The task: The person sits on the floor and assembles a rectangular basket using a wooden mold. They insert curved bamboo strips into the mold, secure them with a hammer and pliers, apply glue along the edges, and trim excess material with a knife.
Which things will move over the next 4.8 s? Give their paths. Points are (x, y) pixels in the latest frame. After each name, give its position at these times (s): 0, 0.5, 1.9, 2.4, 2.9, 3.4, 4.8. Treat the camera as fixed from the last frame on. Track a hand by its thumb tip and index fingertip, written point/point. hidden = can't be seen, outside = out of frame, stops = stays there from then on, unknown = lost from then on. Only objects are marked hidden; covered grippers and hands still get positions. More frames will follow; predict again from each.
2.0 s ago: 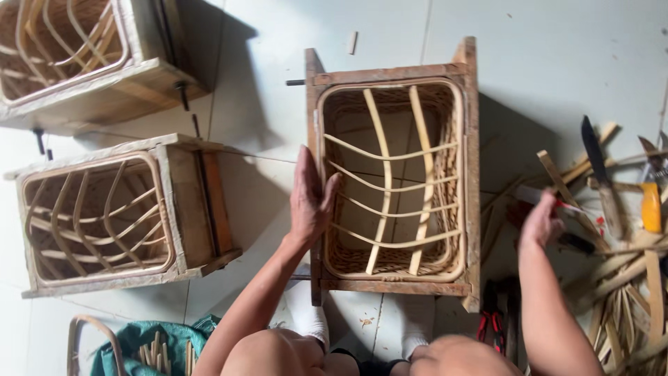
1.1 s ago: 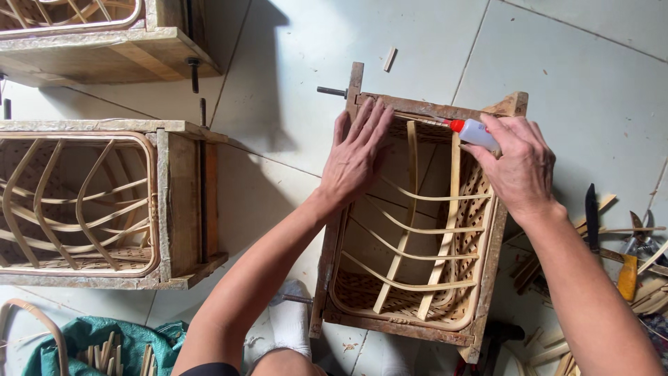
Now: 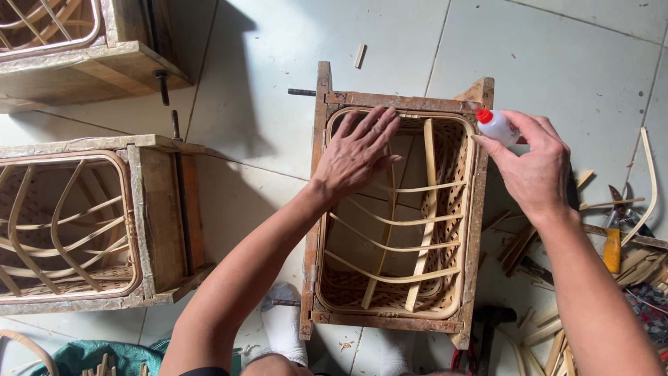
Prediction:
small glue bottle with red cap: (496, 125) (509, 172) (511, 170) (511, 170) (511, 170) (511, 170) (561, 133)
hammer with dark head: (487, 339) (487, 339) (552, 299) (471, 151) (440, 151) (570, 273) (513, 319)
left hand: (398, 159)/(397, 116) (403, 157)/(404, 114) (396, 141)/(400, 105) (392, 134)/(394, 95) (347, 156)/(318, 130) (312, 158)/(321, 149) (333, 172)/(323, 157)
right hand: (483, 141)/(505, 116) (500, 170)/(501, 168) (546, 318)/(536, 304) (466, 158)/(458, 158) (431, 152)/(429, 141) (554, 290)/(549, 286) (562, 140)/(553, 132)

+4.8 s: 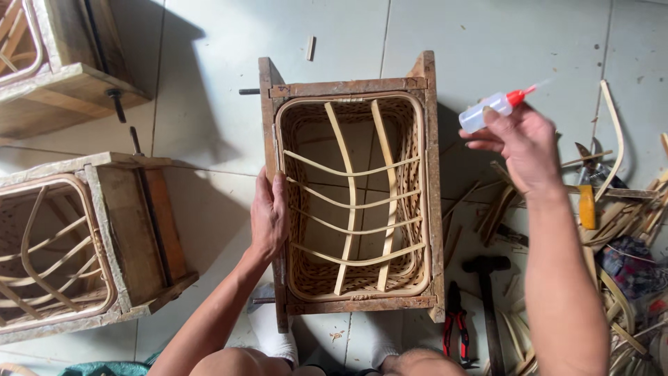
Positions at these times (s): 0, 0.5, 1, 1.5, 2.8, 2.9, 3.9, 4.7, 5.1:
small glue bottle with red cap: (488, 111) (397, 102) (344, 97) (337, 96) (393, 90) (406, 90) (446, 96) (436, 162) (437, 193)
left hand: (278, 176)/(271, 162) (300, 178)/(272, 158) (299, 180)/(264, 157) (299, 180)/(262, 157) (300, 180)/(260, 156) (300, 179)/(260, 156) (299, 179)/(260, 156) (296, 177)/(262, 152) (295, 176)/(257, 153)
right hand: (492, 118)/(485, 110) (396, 121)/(399, 89) (354, 110)/(350, 86) (353, 105)/(347, 86) (397, 99)/(404, 87) (406, 103)/(413, 86) (450, 105)/(456, 90) (440, 155)/(433, 168) (440, 188)/(434, 195)

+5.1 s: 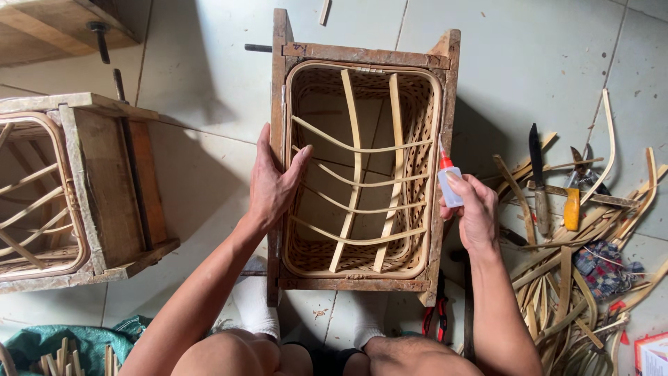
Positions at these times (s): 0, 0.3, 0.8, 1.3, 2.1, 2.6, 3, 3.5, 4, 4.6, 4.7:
small glue bottle with red cap: (450, 183) (446, 189) (444, 216) (446, 257) (442, 295) (444, 301) (451, 317) (443, 306) (432, 305) (410, 306) (409, 306)
left hand: (307, 150)/(265, 121) (307, 151)/(266, 123) (307, 154)/(265, 124) (307, 153)/(266, 124) (303, 156)/(263, 129) (286, 159)/(263, 137) (274, 227)/(276, 209) (299, 299)/(281, 240) (300, 299)/(278, 239) stops
right hand: (455, 178)/(444, 185) (451, 187)/(441, 193) (450, 210)/(439, 217) (449, 253)/(439, 256) (444, 292)/(435, 295) (446, 297)/(437, 303) (442, 324)/(450, 309) (443, 312)/(447, 293) (433, 315)/(436, 294) (413, 312)/(411, 292) (415, 315)/(412, 293)

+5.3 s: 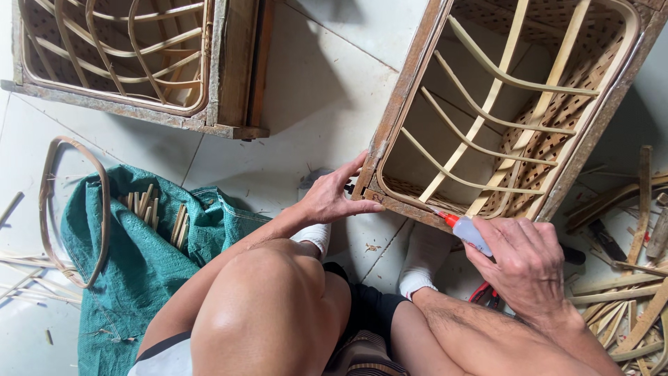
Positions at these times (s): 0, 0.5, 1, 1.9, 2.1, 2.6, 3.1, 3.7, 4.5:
small glue bottle with red cap: (469, 233) (447, 227) (445, 225) (415, 118) (414, 118) (453, 71) (436, 76) (445, 22) (455, 8)
right hand: (471, 244)/(476, 220) (447, 240)/(455, 216) (445, 238)/(453, 212) (434, 111)/(409, 100) (432, 113)/(409, 101) (462, 66)/(448, 54) (450, 66)/(433, 56) (456, 6)/outside outside

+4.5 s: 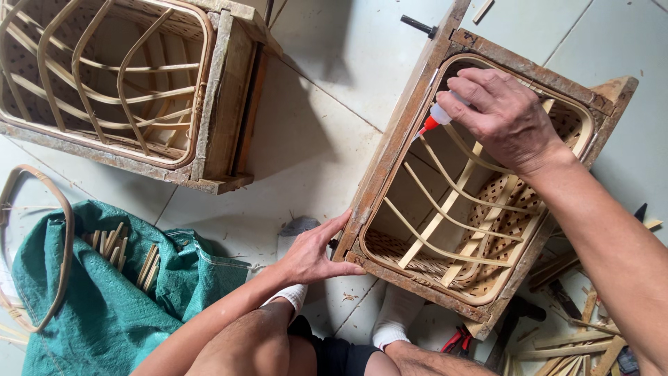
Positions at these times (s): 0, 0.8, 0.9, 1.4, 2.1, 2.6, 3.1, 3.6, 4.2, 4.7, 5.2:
small glue bottle with red cap: (441, 113) (476, 70) (475, 69) (486, 44) (436, 137) (435, 124) (447, 106) (531, 104) (527, 92) (545, 108) (577, 124)
left hand: (359, 277)/(347, 208) (360, 279)/(349, 212) (362, 279)/(351, 211) (362, 281)/(350, 213) (358, 220)/(358, 198) (357, 223)/(357, 199) (359, 222)/(359, 198) (358, 219)/(360, 196) (355, 219)/(358, 196) stops
right hand: (458, 103)/(445, 94) (494, 57)/(484, 54) (492, 57)/(482, 52) (501, 31)/(495, 24) (452, 131)/(434, 120) (447, 121)/(437, 106) (467, 97)/(454, 86) (520, 121)/(542, 97) (527, 106)/(541, 84) (544, 120)/(562, 100) (576, 137)/(593, 116)

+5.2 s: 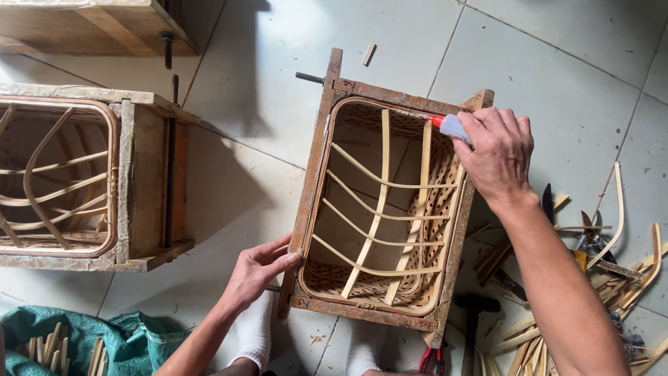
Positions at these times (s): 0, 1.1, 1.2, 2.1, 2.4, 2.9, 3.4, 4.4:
small glue bottle with red cap: (454, 127) (472, 207) (472, 205) (467, 283) (453, 304) (455, 342) (442, 336) (405, 330)
left hand: (293, 257)/(293, 235) (289, 254)/(290, 236) (289, 255)/(291, 236) (292, 252)/(293, 233) (292, 254)/(294, 234) (290, 251)/(294, 232) (305, 281)/(291, 238) (293, 273)/(290, 240)
right hand: (458, 137)/(462, 119) (480, 204)/(466, 214) (480, 201)/(465, 212) (475, 283)/(458, 274) (460, 304)/(446, 304) (450, 349)/(465, 327) (445, 346)/(449, 325) (410, 340)/(409, 316)

